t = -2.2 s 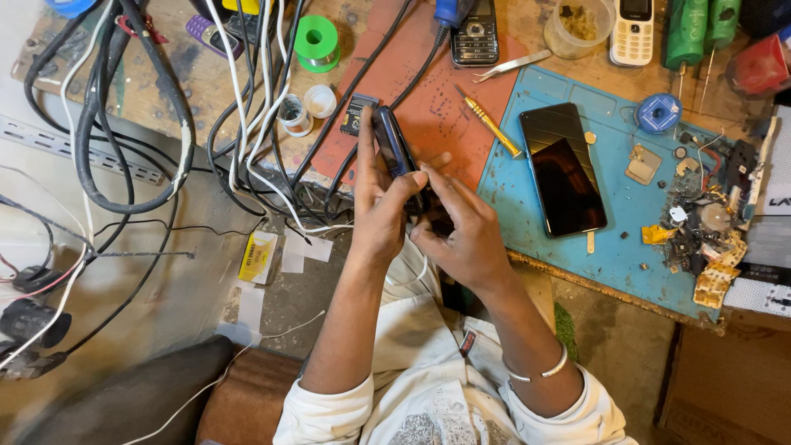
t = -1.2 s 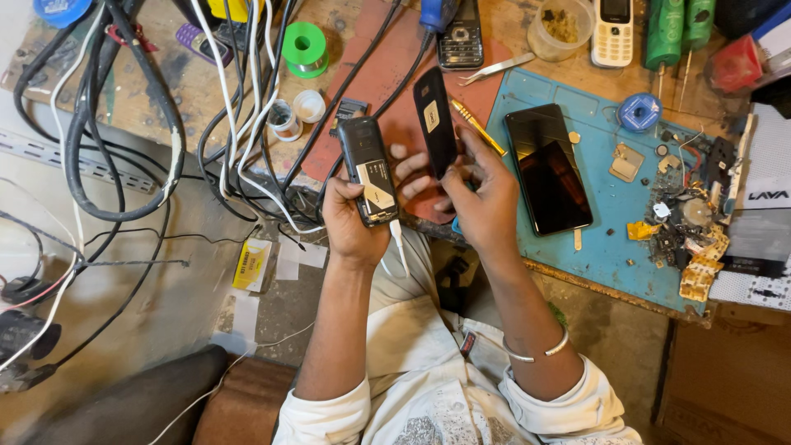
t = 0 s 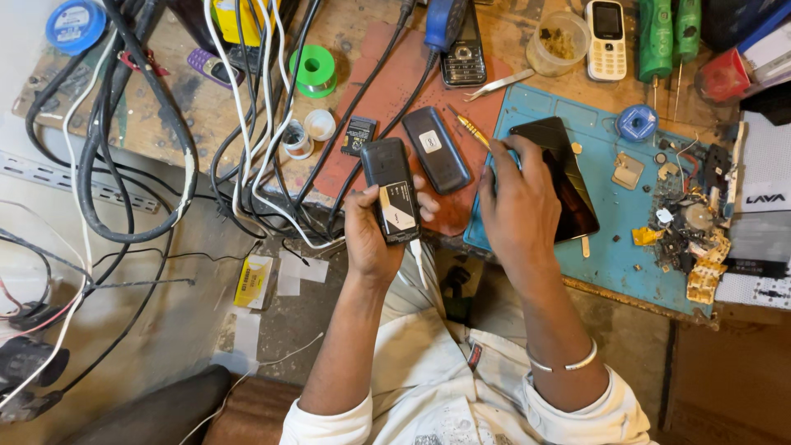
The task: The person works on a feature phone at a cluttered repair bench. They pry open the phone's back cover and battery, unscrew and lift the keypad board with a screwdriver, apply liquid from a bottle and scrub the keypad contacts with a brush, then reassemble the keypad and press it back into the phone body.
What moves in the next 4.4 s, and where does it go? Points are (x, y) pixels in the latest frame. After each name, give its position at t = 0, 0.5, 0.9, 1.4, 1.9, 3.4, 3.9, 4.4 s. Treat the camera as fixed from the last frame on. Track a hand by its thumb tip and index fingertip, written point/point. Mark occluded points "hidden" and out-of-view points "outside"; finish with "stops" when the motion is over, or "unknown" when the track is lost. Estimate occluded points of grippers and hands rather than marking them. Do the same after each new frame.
black feature phone body: (391, 189) (390, 192) (392, 190) (399, 185) (399, 184) (410, 146) (414, 135) (417, 133)
gold precision screwdriver: (475, 132) (478, 173) (463, 197) (456, 195) (455, 191) (457, 155) (464, 151) (490, 154)
white charging cable: (420, 268) (421, 268) (417, 264) (407, 268) (407, 269) (411, 255) (402, 249) (396, 248)
left hand: (369, 185)/(413, 176) (362, 179)/(405, 175) (364, 180)/(415, 185) (377, 174)/(420, 182) (379, 172)/(418, 180) (389, 126)/(429, 147) (401, 112)/(433, 144) (414, 113)/(431, 140)
right hand: (486, 171)/(494, 143) (494, 177)/(499, 171) (475, 198)/(486, 192) (459, 202)/(467, 184) (449, 200)/(459, 184) (465, 159)/(480, 155) (468, 160)/(479, 155) (478, 165)/(485, 146)

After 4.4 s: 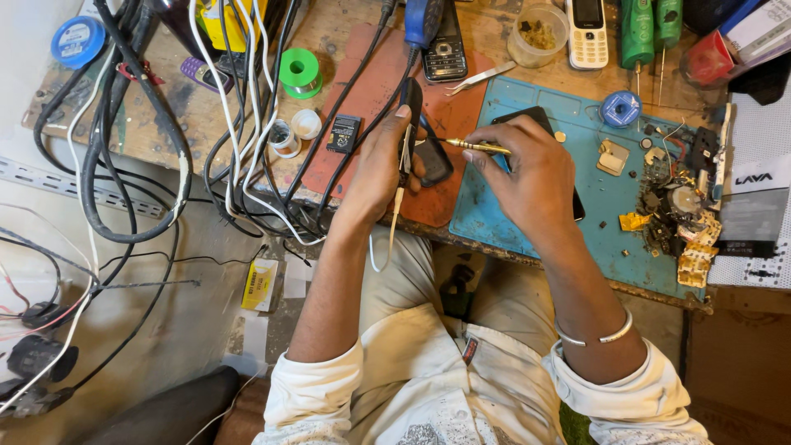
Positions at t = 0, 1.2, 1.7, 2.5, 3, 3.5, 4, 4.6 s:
black feature phone body: (407, 130) (403, 143) (381, 176) (379, 181) (389, 144) (395, 134) (401, 133) (411, 137)
gold precision screwdriver: (477, 146) (445, 155) (415, 179) (417, 183) (432, 150) (456, 148) (478, 155) (472, 156)
white charging cable: (391, 244) (384, 250) (392, 270) (388, 274) (381, 257) (380, 246) (367, 240) (380, 244)
left hand: (402, 109)/(422, 136) (384, 131)/(424, 143) (358, 167)/(399, 163) (356, 172)/(397, 171) (377, 127)/(406, 139) (388, 117)/(395, 85) (417, 122)/(389, 79) (416, 124)/(410, 94)
right hand: (466, 157)/(473, 139) (443, 165)/(444, 145) (401, 182)/(420, 173) (404, 200)/(432, 183) (436, 153)/(451, 149) (447, 155)/(456, 141) (465, 164)/(474, 146) (467, 165)/(470, 151)

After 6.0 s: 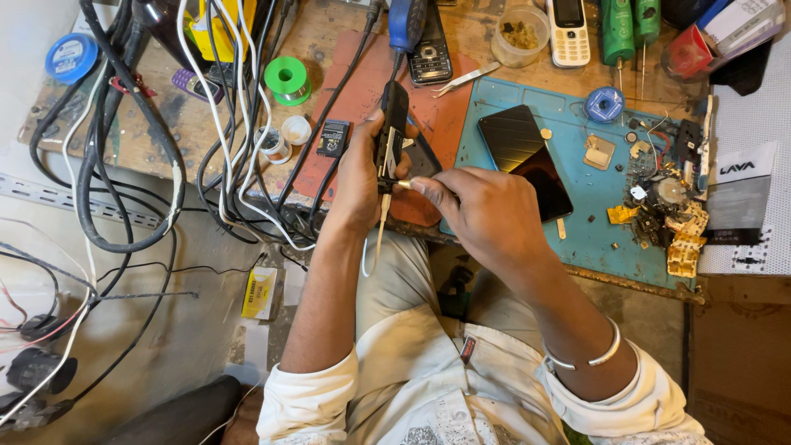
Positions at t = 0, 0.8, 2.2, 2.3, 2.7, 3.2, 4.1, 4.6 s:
black feature phone body: (391, 136) (394, 102) (398, 111) (402, 119) (385, 107) (372, 107) (380, 104) (385, 101)
gold precision screwdriver: (412, 184) (432, 149) (469, 164) (467, 167) (443, 147) (436, 174) (432, 161) (437, 154)
white charging cable: (378, 245) (384, 220) (388, 224) (387, 230) (380, 217) (388, 225) stops
left hand: (373, 113)/(412, 134) (384, 56)/(408, 55) (416, 91)/(391, 56) (419, 99)/(399, 64) (407, 65)/(382, 29) (344, 77)/(400, 50) (365, 73)/(412, 68) (367, 74)/(410, 75)
right hand: (420, 191)/(430, 186) (427, 155)/(444, 144) (459, 173)/(463, 155) (460, 175)/(460, 158) (437, 156)/(439, 140) (432, 176)/(437, 166) (415, 173)/(431, 152) (426, 165)/(443, 151)

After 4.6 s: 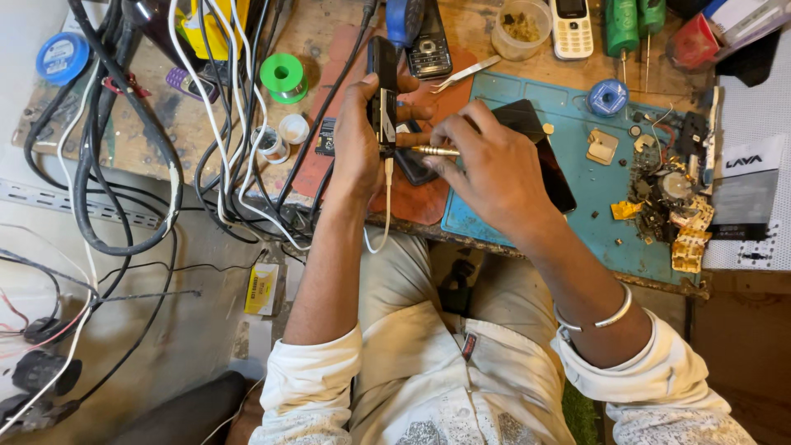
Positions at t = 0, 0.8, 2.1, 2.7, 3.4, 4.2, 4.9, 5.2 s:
black feature phone body: (383, 96) (389, 104) (389, 102) (369, 123) (372, 129) (375, 138) (379, 144) (380, 144)
gold precision screwdriver: (438, 151) (443, 158) (434, 153) (457, 151) (464, 152) (466, 150) (468, 157) (469, 159)
white charging cable: (387, 218) (397, 221) (397, 221) (374, 238) (380, 241) (399, 242) stops
left hand: (365, 69)/(409, 69) (374, 68)/(418, 69) (371, 61)/(410, 65) (353, 90)/(386, 89) (360, 97)/(380, 88) (388, 117)/(352, 80) (397, 122)/(360, 85) (399, 122)/(362, 84)
right hand: (427, 162)/(443, 147) (433, 168)/(452, 149) (433, 159)/(447, 154) (449, 161)/(453, 145) (450, 160)/(458, 145) (415, 175)/(449, 164) (418, 183)/(453, 171) (420, 182)/(454, 172)

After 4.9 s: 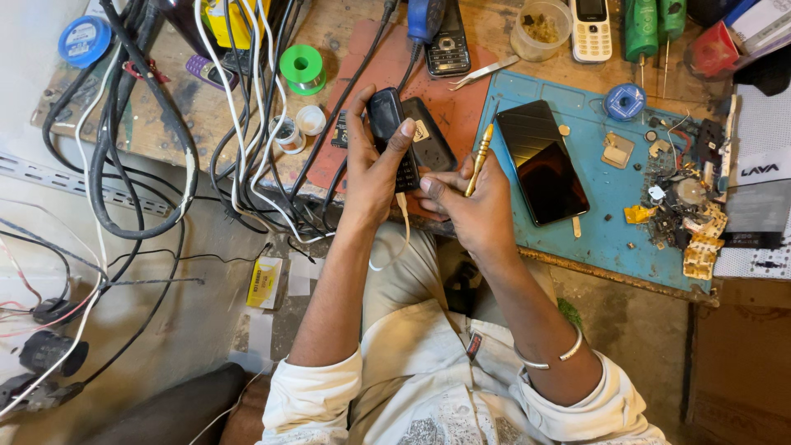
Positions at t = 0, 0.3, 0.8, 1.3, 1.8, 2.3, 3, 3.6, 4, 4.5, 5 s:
gold precision screwdriver: (481, 157) (482, 158) (481, 159) (482, 113) (470, 73) (482, 136) (476, 159) (479, 173) (468, 181) (464, 155) (429, 118)
white charging cable: (407, 239) (407, 240) (404, 237) (401, 240) (401, 241) (411, 239) (416, 239) (432, 251) (432, 247) (444, 249) (443, 267)
left hand: (413, 118)/(376, 81) (414, 118)/(378, 80) (419, 121)/(379, 78) (417, 151)/(391, 75) (425, 162)/(390, 67) (408, 154)/(369, 77) (412, 149)/(360, 82) (371, 127)/(345, 82) (375, 124)/(360, 88) (397, 136)/(365, 89) (400, 134)/(363, 85)
right hand: (429, 180)/(464, 170) (431, 179)/(465, 171) (430, 180)/(465, 170) (428, 142)/(464, 133) (418, 105)/(455, 94) (429, 161)/(463, 149) (429, 179)/(456, 170) (427, 183)/(468, 184) (420, 183)/(459, 181) (424, 181)/(458, 162) (411, 154)/(441, 136)

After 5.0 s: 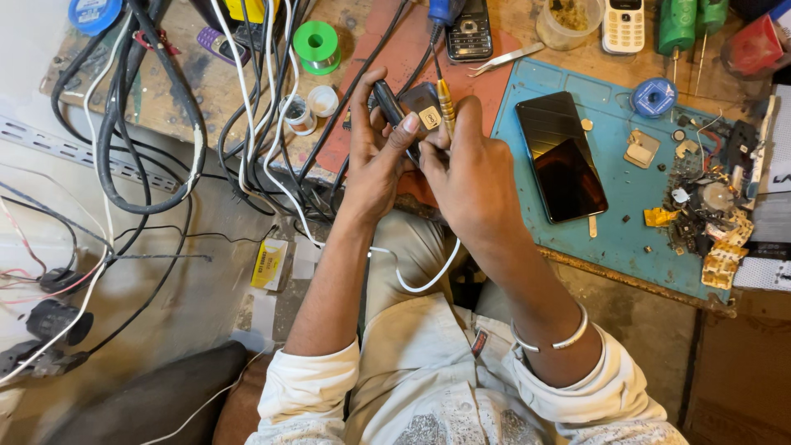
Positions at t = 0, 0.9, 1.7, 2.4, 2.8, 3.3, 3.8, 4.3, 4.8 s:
black feature phone body: (398, 124) (395, 119) (381, 125) (382, 135) (382, 137) (381, 135) (379, 140) (379, 144) (350, 172)
gold precision screwdriver: (445, 105) (416, 58) (471, 113) (564, 65) (669, 109) (669, 101) (508, 121) (510, 139) (510, 139)
phone front cover with keypad: (395, 120) (394, 113) (383, 121) (469, 58) (592, 114) (605, 111) (617, 123) stops
curved metal tweezers: (508, 58) (508, 58) (508, 58) (508, 58) (508, 58) (508, 58) (508, 58) (499, 66) (525, 51)
white charging cable: (450, 260) (451, 263) (449, 247) (395, 242) (396, 245) (404, 242) (400, 249) (403, 246) (390, 262)
left hand: (414, 120)/(378, 68) (425, 163)/(383, 79) (402, 151)/(348, 67) (375, 151)/(353, 65) (377, 144)/(387, 103) (379, 147)/(380, 106) (375, 149)/(368, 107) (386, 158)/(355, 108) (361, 185)/(334, 140)
right hand: (424, 142)/(457, 125) (408, 106)/(434, 77) (412, 169)/(466, 143) (490, 113)/(549, 97) (593, 154)/(657, 136) (625, 116)/(637, 130) (506, 141)/(511, 118) (508, 66)/(505, 57) (516, 85)/(530, 63)

